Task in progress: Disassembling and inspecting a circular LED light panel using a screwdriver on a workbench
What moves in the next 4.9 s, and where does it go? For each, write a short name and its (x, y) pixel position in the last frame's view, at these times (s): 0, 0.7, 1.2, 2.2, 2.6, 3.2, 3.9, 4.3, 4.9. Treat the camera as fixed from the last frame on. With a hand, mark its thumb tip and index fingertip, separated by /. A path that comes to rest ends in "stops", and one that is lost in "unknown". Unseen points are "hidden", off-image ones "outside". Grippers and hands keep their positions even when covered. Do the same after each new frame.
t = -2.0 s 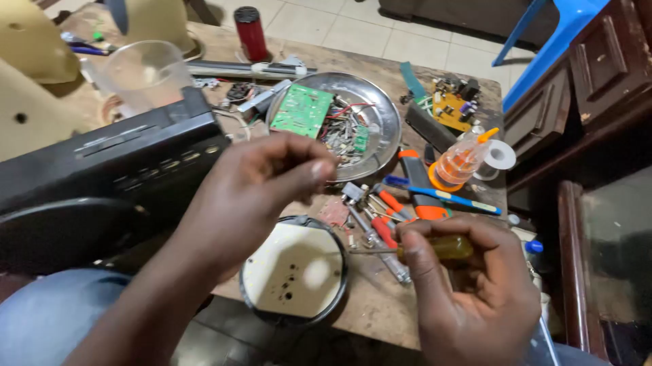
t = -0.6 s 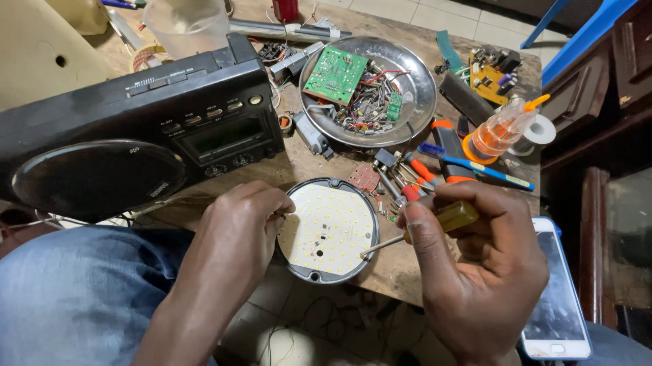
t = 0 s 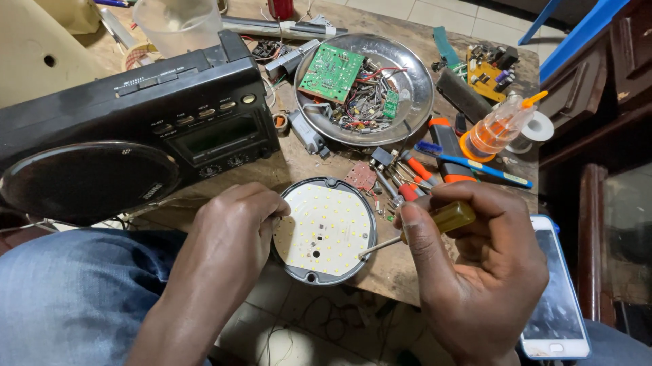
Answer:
yellow-handled screwdriver: (423, 226) (422, 225) (419, 224) (421, 225) (419, 224) (421, 226) (450, 200) (418, 205) (384, 218)
left hand: (272, 220)/(286, 216) (271, 225)/(287, 217) (264, 226)/(284, 216) (265, 232)/(286, 222) (260, 232)/(284, 216) (269, 226)/(283, 208) (267, 228)/(266, 208) (261, 229)/(267, 212) (260, 230)/(268, 213)
right hand: (412, 206)/(443, 191) (409, 208)/(440, 191) (411, 206)/(441, 191) (411, 206)/(440, 190) (411, 205)/(439, 190) (410, 207)/(441, 191) (454, 181)/(481, 173) (404, 202)/(421, 204) (384, 233)/(393, 213)

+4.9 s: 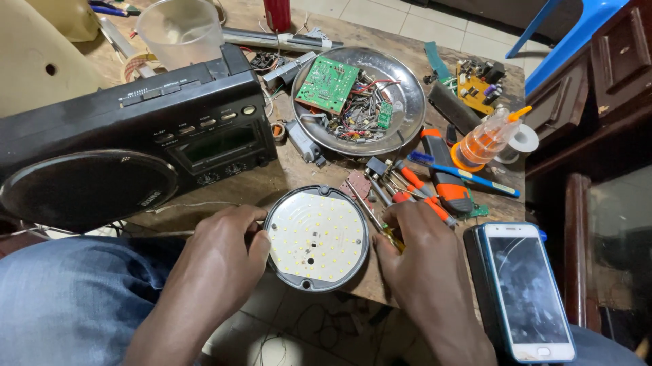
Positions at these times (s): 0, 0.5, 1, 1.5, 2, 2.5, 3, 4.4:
round LED light panel: (317, 239) (315, 240) (320, 234) (318, 241) (335, 272) (332, 263) (323, 244) (257, 194)
yellow-handled screwdriver: (380, 226) (383, 218) (377, 216) (394, 203) (371, 222) (356, 222) (368, 224) (354, 229)
small metal screw: (273, 227) (273, 227) (279, 217) (294, 200) (342, 223) hidden hidden hidden
left hand: (260, 237)/(267, 221) (260, 239)/(268, 226) (268, 239)/(275, 212) (279, 215)/(292, 183) (326, 239)/(331, 203) (333, 254)/(335, 213) (322, 234)/(321, 198) (258, 197)/(253, 157)
right hand: (380, 240)/(389, 221) (367, 227)/(375, 209) (367, 226)/(377, 218) (384, 216)/(390, 215) (355, 237)/(356, 217) (356, 241)/(361, 231) (352, 241)/(351, 224) (359, 250)/(361, 232)

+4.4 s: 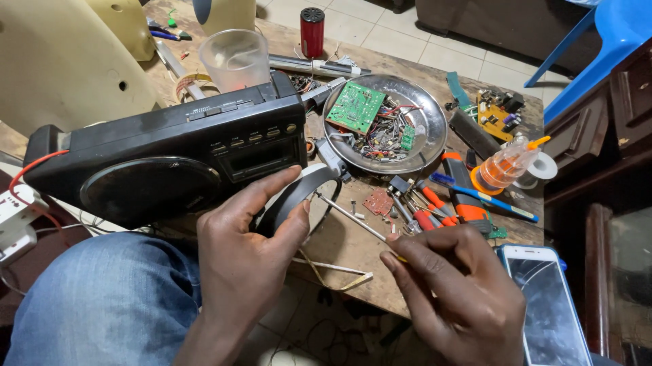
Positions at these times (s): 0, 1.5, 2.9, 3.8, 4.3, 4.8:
yellow-handled screwdriver: (385, 239) (373, 250) (364, 253) (360, 258) (358, 264) (361, 251)
left hand: (300, 206)/(297, 170) (303, 209)/(303, 177) (308, 212)/(312, 190) (304, 209)/(311, 185) (303, 220)/(315, 196) (319, 213)/(324, 189)
right hand: (389, 258)/(392, 242) (385, 251)/(381, 286) (365, 262)/(357, 251) (361, 267)/(356, 260) (361, 276)/(363, 271) (364, 255)/(363, 253)

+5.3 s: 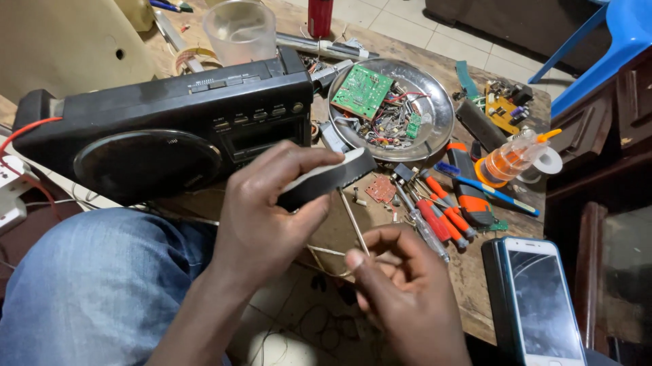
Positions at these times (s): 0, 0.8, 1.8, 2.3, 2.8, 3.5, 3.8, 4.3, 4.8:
round LED light panel: (327, 181) (331, 187) (300, 179) (295, 174) (297, 168) (313, 179) (313, 178) (317, 182) (345, 215)
yellow-handled screwdriver: (366, 251) (378, 259) (389, 232) (376, 232) (361, 242) (366, 245) (361, 244) (365, 247) (473, 218)
left hand: (325, 192)/(340, 164) (337, 197)/(345, 169) (304, 180)/(311, 151) (296, 170)/(292, 135) (310, 175)/(314, 153) (322, 186)/(332, 158) (313, 187)/(326, 149) (328, 189)/(338, 163) (316, 180)/(316, 154)
right hand: (350, 258)/(360, 247) (366, 276)/(372, 241) (396, 244)/(410, 232) (368, 254)/(389, 221) (374, 246)/(357, 239) (373, 247)/(352, 244) (356, 253)/(358, 229) (367, 250)/(357, 237) (421, 221)/(434, 217)

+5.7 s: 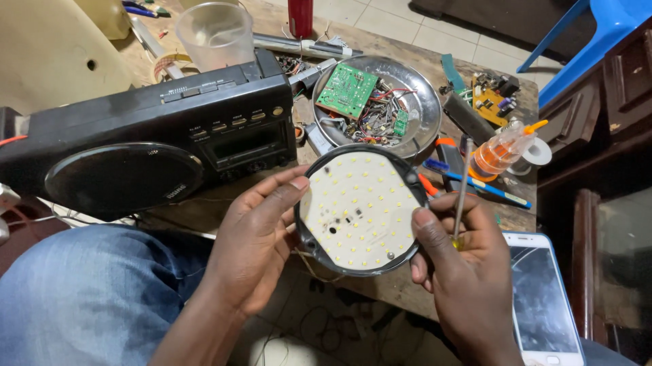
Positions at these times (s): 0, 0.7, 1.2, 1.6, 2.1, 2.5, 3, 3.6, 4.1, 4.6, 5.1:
round LED light panel: (362, 210) (349, 190) (360, 194) (305, 184) (284, 181) (287, 177) (298, 184) (319, 193) (313, 193) (310, 195) (306, 203)
yellow-handled screwdriver: (461, 205) (473, 207) (474, 203) (467, 205) (380, 215) (390, 240) stops
clear-handled tester screwdriver: (416, 220) (416, 220) (416, 220) (416, 220) (416, 220) (416, 220) (423, 216) (467, 208) (411, 194) (418, 215) (413, 220)
small metal screw: (327, 170) (325, 147) (353, 158) (296, 128) (272, 122) (275, 123) (290, 130) (317, 146) (311, 146) (319, 146) (325, 154)
left hand: (302, 184)/(312, 170) (315, 190)/(315, 177) (335, 199)/(336, 177) (270, 161)/(272, 151) (241, 151)/(257, 142) (248, 154)/(260, 144) (264, 164)/(268, 156) (292, 179)/(291, 171) (282, 175)/(286, 165) (284, 169)/(288, 162) (292, 172)/(291, 159)
right hand: (420, 214)/(429, 209) (418, 216)/(435, 204) (418, 217)/(430, 217) (435, 218)/(432, 199) (373, 236)/(371, 218) (425, 246)/(434, 238) (430, 245)/(436, 222) (429, 229)/(431, 211) (419, 215)/(410, 213) (408, 221)/(410, 202) (413, 232)/(408, 211)

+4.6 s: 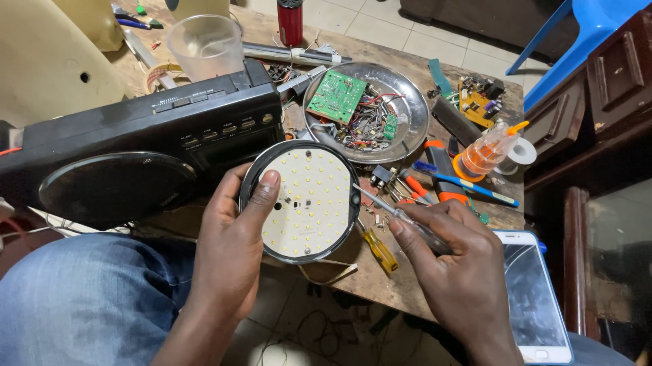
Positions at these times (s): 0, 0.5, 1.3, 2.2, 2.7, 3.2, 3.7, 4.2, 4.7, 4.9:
round LED light panel: (300, 202) (295, 210) (317, 202) (300, 196) (279, 194) (308, 199) (306, 199) (371, 221) (412, 199) (412, 199)
yellow-handled screwdriver: (376, 244) (376, 244) (376, 244) (376, 244) (376, 244) (376, 244) (379, 224) (425, 176) (473, 170) (475, 167)
clear-handled tester screwdriver: (404, 220) (401, 224) (417, 194) (423, 201) (403, 214) (387, 204) (387, 204) hidden hidden hidden
bent white and tan strip: (326, 263) (326, 263) (326, 263) (326, 263) (326, 263) (326, 263) (326, 263) (323, 272) (321, 279) (271, 293)
small metal screw: (308, 154) (314, 162) (303, 154) (282, 149) (266, 143) (290, 154) (281, 160) (342, 174) (395, 148) (394, 149)
left hand: (274, 178)/(277, 170) (281, 180)/(280, 167) (273, 182)/(282, 180) (275, 188)/(271, 171) (242, 172)/(250, 162) (267, 189)/(271, 187) (268, 201)/(268, 191) (315, 219)/(321, 204) (299, 273)/(307, 269) (298, 302)/(296, 310)
right hand: (397, 225)/(399, 206) (402, 235)/(398, 215) (430, 211)/(411, 232) (413, 219)/(428, 213) (405, 232)/(414, 210) (379, 241)/(388, 230) (391, 243)/(394, 213) (411, 225)/(410, 207) (445, 209)/(448, 192) (446, 210)/(452, 192)

